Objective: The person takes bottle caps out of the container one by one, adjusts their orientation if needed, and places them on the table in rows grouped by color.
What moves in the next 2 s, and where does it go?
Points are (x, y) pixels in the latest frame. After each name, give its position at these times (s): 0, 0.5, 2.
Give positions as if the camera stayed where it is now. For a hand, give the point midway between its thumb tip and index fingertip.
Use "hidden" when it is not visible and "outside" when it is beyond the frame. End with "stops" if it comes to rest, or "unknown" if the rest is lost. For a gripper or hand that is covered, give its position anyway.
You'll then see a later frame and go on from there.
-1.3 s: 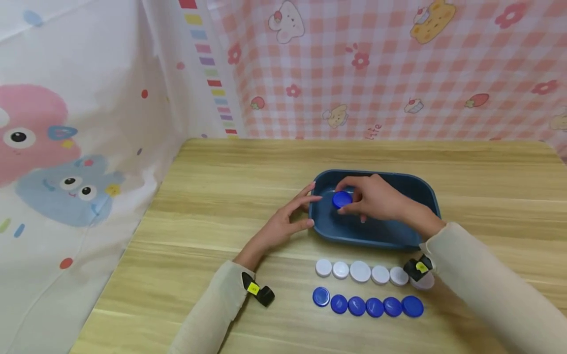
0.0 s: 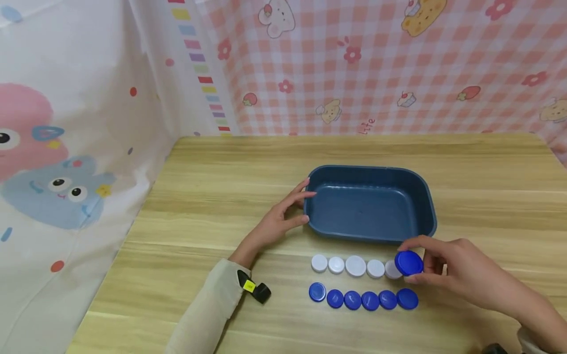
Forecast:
large blue bottle cap: (408, 263) (429, 287) (427, 301)
right hand: (396, 264) (414, 285) (411, 296)

